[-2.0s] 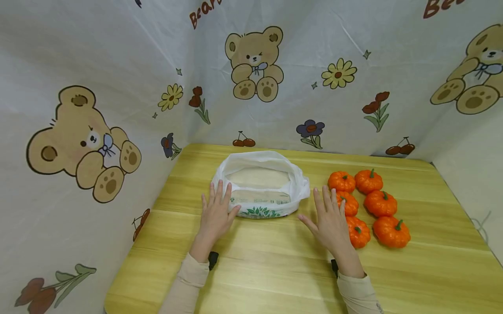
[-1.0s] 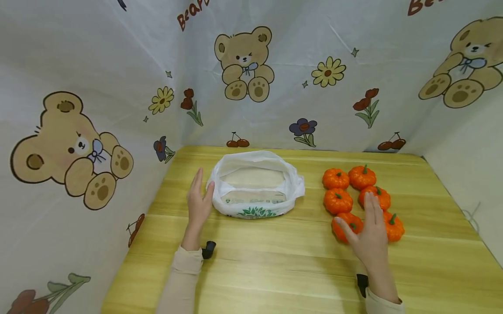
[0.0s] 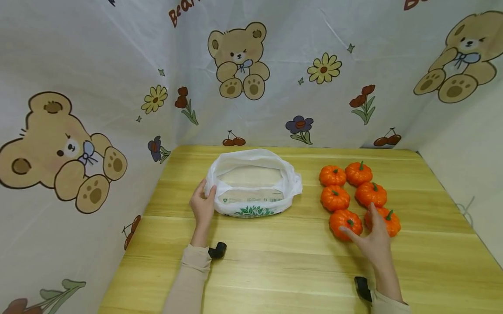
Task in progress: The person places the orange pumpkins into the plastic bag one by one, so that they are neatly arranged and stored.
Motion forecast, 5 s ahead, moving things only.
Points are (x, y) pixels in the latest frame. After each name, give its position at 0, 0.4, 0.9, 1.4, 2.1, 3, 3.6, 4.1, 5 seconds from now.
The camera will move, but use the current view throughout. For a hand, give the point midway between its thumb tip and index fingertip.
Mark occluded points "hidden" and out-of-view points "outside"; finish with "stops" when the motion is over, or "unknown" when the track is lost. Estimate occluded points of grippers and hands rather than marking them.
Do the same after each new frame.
small orange pumpkin: (345, 224) (345, 224) (346, 224) (347, 223) (327, 193) (254, 170) (241, 177) (233, 178) (234, 178)
white plastic bag with green print: (253, 183) (253, 183) (253, 184) (255, 184) (258, 186) stops
left hand: (212, 183) (213, 184) (212, 186) (213, 187) (216, 189) (219, 191) stops
right hand: (362, 217) (355, 220) (351, 223) (352, 222) (332, 192) (256, 168) (243, 176) stops

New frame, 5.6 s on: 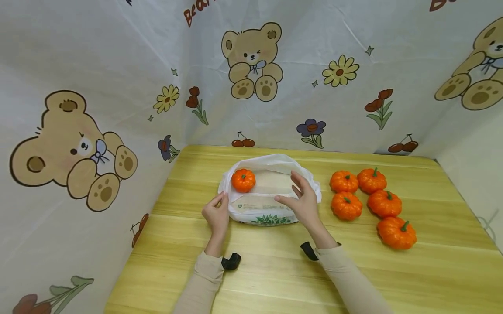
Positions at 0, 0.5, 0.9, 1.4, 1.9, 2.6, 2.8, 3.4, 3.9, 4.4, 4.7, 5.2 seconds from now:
small orange pumpkin: (396, 233) (396, 233) (396, 233) (396, 233) (396, 233) (396, 233) (396, 232) (397, 232) (398, 229) (397, 216) (384, 203) (345, 183)
right hand: (287, 184) (355, 197) (406, 210) (423, 223) (415, 226) (408, 229) (406, 229) (407, 230) (409, 228) (406, 215) (393, 201) (353, 181)

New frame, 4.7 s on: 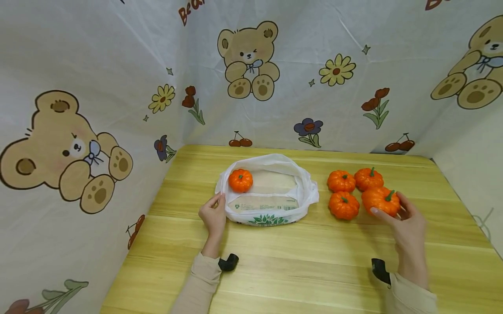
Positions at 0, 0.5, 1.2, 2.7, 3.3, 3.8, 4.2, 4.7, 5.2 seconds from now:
small orange pumpkin: (381, 202) (342, 182) (299, 169) (265, 176) stops
right hand: (390, 201) (350, 181) (305, 167) (268, 175) (267, 176) (268, 176) (275, 174) (297, 178) (348, 182)

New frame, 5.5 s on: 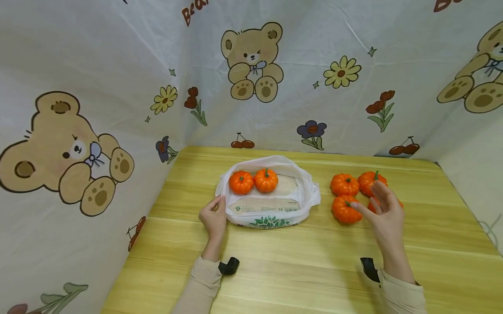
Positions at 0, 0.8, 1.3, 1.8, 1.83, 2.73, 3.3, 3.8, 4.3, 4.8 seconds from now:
small orange pumpkin: (346, 209) (346, 209) (346, 209) (346, 209) (346, 209) (348, 209) (348, 209) (351, 203) (335, 186) (312, 174)
right hand: (368, 192) (366, 200) (363, 203) (359, 207) (359, 207) (357, 210) (358, 210) (360, 203) (346, 186) (320, 175)

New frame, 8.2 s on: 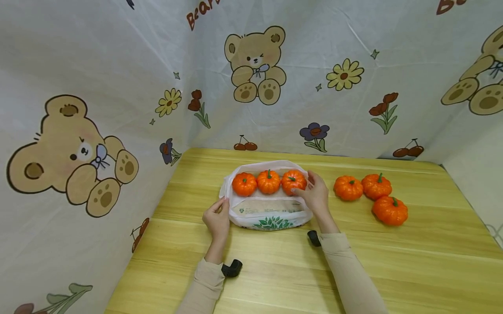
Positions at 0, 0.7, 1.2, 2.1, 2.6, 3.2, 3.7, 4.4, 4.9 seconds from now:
small orange pumpkin: (390, 211) (390, 211) (390, 211) (390, 211) (390, 211) (391, 210) (390, 209) (389, 195) (344, 182)
right hand: (305, 180) (332, 184) (383, 189) (409, 206) (404, 209) (403, 209) (403, 210) (401, 197) (356, 183)

